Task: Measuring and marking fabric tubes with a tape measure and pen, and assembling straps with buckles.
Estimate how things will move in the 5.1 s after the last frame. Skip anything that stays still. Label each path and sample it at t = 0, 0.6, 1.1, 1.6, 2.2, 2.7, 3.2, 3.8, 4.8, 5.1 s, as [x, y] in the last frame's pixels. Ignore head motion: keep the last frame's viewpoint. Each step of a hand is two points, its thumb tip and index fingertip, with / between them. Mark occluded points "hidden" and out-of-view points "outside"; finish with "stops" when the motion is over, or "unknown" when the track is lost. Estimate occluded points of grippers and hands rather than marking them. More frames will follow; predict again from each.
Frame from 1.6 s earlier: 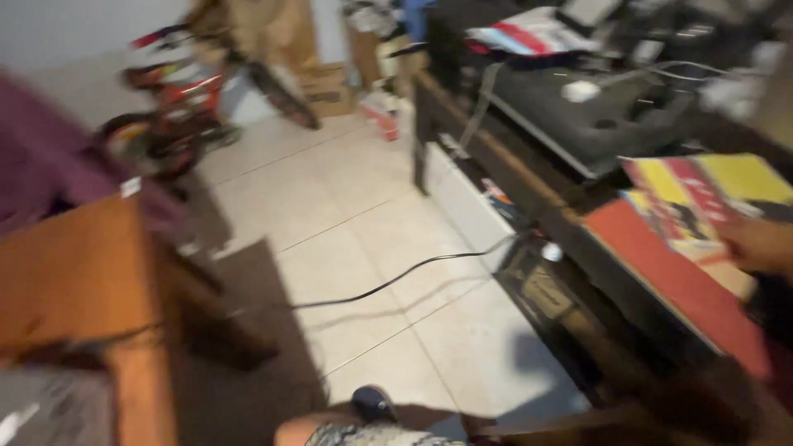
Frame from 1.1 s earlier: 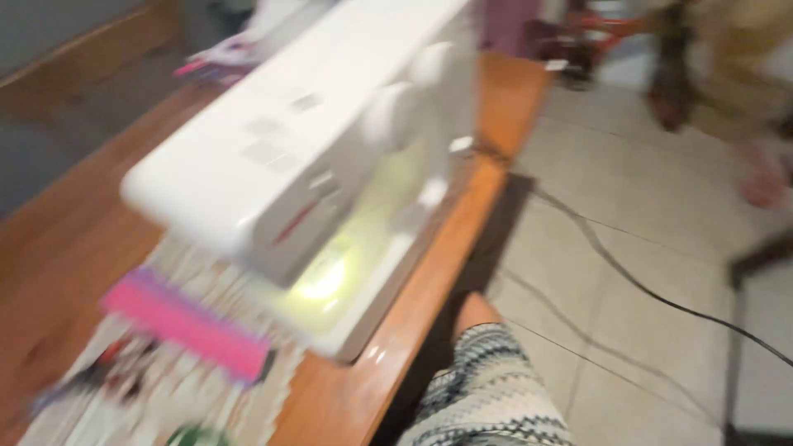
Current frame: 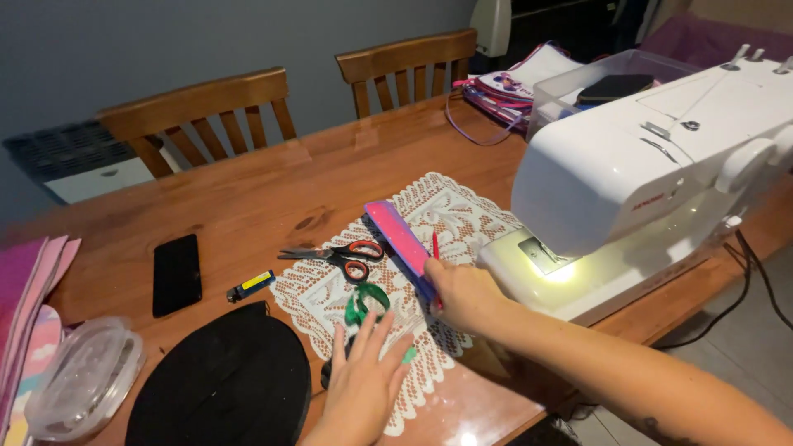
green tape measure: [368, 305] [368, 305] [376, 317] [398, 306] [387, 339] [387, 334] [389, 334] [386, 334] stops
red pen: [436, 263] [478, 176] [433, 325] [483, 306] [442, 370] [436, 374] [436, 372] [454, 368] [459, 376] [457, 377]
purple and pink fabric tube: [403, 250] [395, 323] [337, 371] [377, 371] [371, 363] [367, 357] [372, 357] [372, 357] [363, 355] [363, 356]
purple and pink fabric tube: [404, 245] [423, 264] [418, 255] stops
left hand: [406, 368]/[411, 337] [396, 349]/[394, 345] [348, 397]/[308, 360] [385, 382]/[349, 351] [406, 438]/[402, 424] outside/[422, 444] outside/[427, 445] outside outside/[417, 437] outside/[418, 437]
right hand: [440, 297]/[435, 279] [425, 223]/[454, 213] [436, 350]/[432, 344] [450, 333]/[476, 319] [414, 411]/[435, 385] [402, 411]/[426, 389] [404, 410]/[426, 388] [445, 368]/[428, 360] [427, 405]/[427, 409] [427, 405]/[426, 408]

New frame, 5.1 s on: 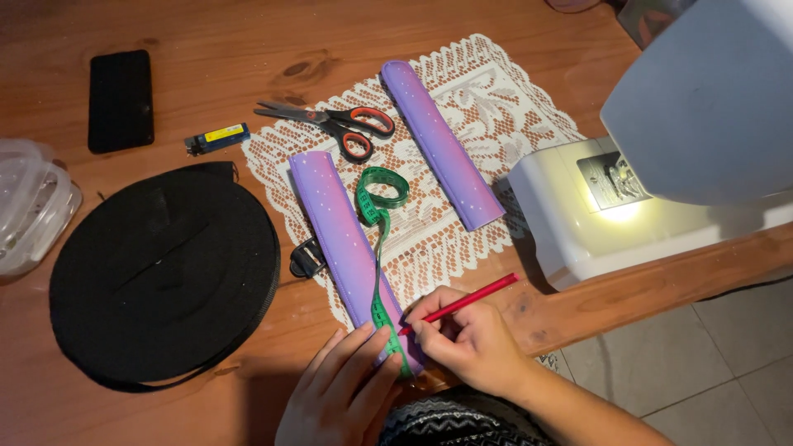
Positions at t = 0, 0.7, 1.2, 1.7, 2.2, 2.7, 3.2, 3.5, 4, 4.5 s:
red pen: [458, 304] [452, 309] [449, 350] [462, 309] [453, 306] [448, 311] [445, 284] [428, 300] [427, 311] [462, 365]
left hand: [400, 386]/[400, 361] [399, 381]/[391, 356] [392, 380]/[382, 362] [374, 344]/[384, 327] [374, 348]/[382, 321] [375, 359]/[385, 322] [390, 351]/[383, 323] [381, 355]/[384, 320] [384, 353]/[383, 320] [357, 345]/[375, 308]
right hand: [416, 327]/[414, 329] [408, 330]/[404, 330] [427, 325]/[412, 308] [416, 327]/[407, 328] [406, 325]/[400, 327] [404, 328]/[394, 327] [409, 312]/[400, 314] [393, 323]/[388, 325] [391, 327]/[383, 326] [421, 349]/[427, 340]

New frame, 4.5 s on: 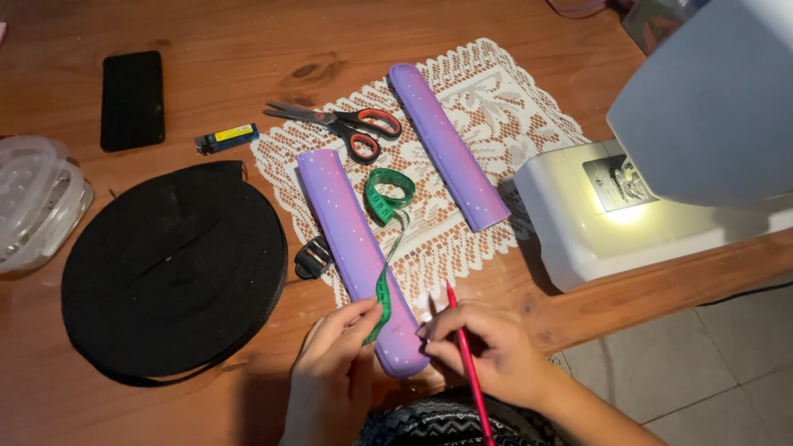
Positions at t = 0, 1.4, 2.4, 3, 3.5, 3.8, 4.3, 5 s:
green tape measure: [394, 223] [438, 195] [398, 191] [402, 207] [438, 229] stops
red pen: [468, 362] outside [510, 316] [553, 314] [531, 341] [513, 349] [512, 344] [557, 333]
purple and pink fabric tube: [447, 146] [517, 291] [440, 249] [447, 259] [446, 247] stops
left hand: [363, 341]/[382, 306] [374, 310]/[408, 259] [363, 252]/[350, 235] [389, 255]/[375, 263] [454, 313]/[443, 299] [457, 362]/[451, 352] [453, 367]/[459, 355] [464, 378]/[455, 366]
right hand: [428, 346]/[433, 337] [740, 354]/[711, 306] [467, 302]/[501, 290] [490, 292]/[528, 292] [461, 332]/[499, 319] [453, 337]/[493, 328] [453, 332]/[492, 323] [504, 315]/[488, 304]

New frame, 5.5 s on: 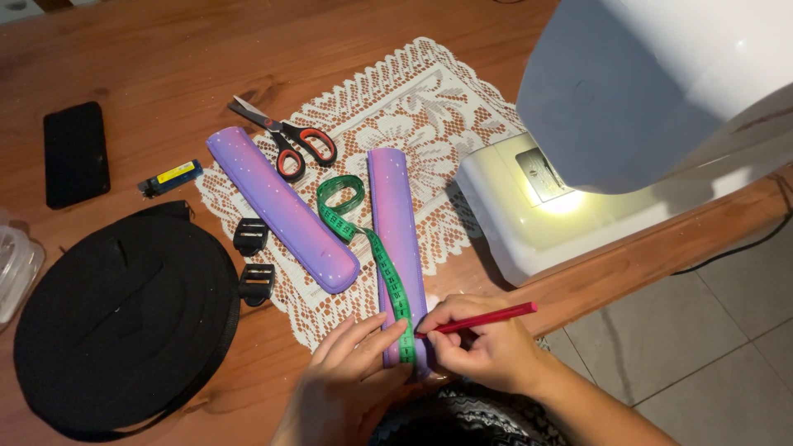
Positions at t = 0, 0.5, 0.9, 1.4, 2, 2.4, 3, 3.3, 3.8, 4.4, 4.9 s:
green tape measure: [369, 239] [352, 228] [352, 228] [352, 228] [355, 209] [365, 49] [351, 82] stops
red pen: [480, 320] [475, 324] [463, 326] [501, 331] [520, 331] [487, 311] [480, 291] [335, 160] [341, 137] stops
black plastic buckle: [256, 284] [256, 284] [256, 284] [256, 284] [256, 284] [256, 284] [256, 284] [256, 284] [256, 284] [248, 277] [57, 238]
left hand: [399, 383]/[408, 374] [417, 407]/[414, 362] [415, 404]/[416, 367] [406, 369]/[383, 336] [352, 232]/[357, 205] [360, 44]/[365, 31] [340, 76]/[338, 47] [172, 176]/[171, 153] [58, 263]/[61, 242] [219, 298]/[223, 260] [44, 258]/[27, 240]
right hand: [439, 334]/[422, 332] [433, 336]/[420, 336] [418, 335]/[408, 337] [447, 313]/[432, 301] [464, 312]/[447, 301] [457, 306]/[442, 304] [435, 296]/[420, 288] [342, 195]/[373, 208] [268, 224]/[286, 210] [242, 262]/[232, 261] [189, 243]/[186, 235]

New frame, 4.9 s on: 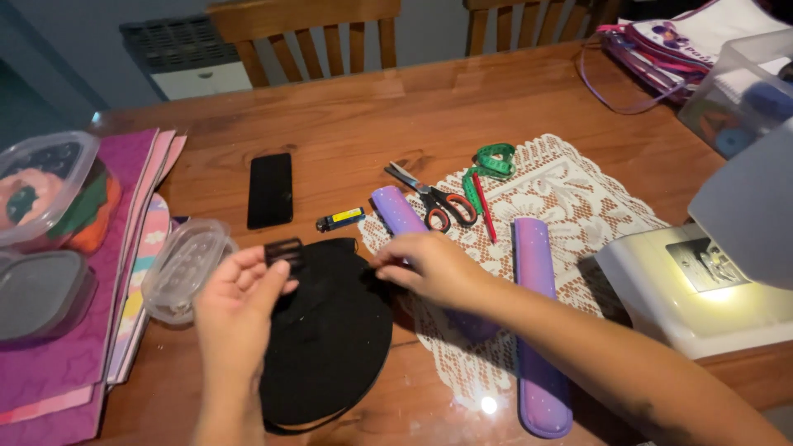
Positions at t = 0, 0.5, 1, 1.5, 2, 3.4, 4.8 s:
black plastic buckle: [284, 255] [266, 253] [262, 252] [242, 253] [263, 256] [374, 311] [419, 314]
short black webbing strip: hidden hidden [334, 296] [302, 341] [289, 380] [480, 310] [478, 365]
left hand: [286, 268]/[274, 253] [265, 262]/[254, 249] [248, 258]/[252, 246] [231, 255]/[235, 247] [253, 257]/[254, 252] [352, 281]/[402, 289] [426, 325]/[431, 285]
right hand: [379, 276]/[375, 269] [334, 302]/[323, 282] [330, 306]/[331, 280] [295, 332]/[289, 319] [276, 392]/[262, 391] [481, 316]/[466, 302] [459, 333]/[440, 322]

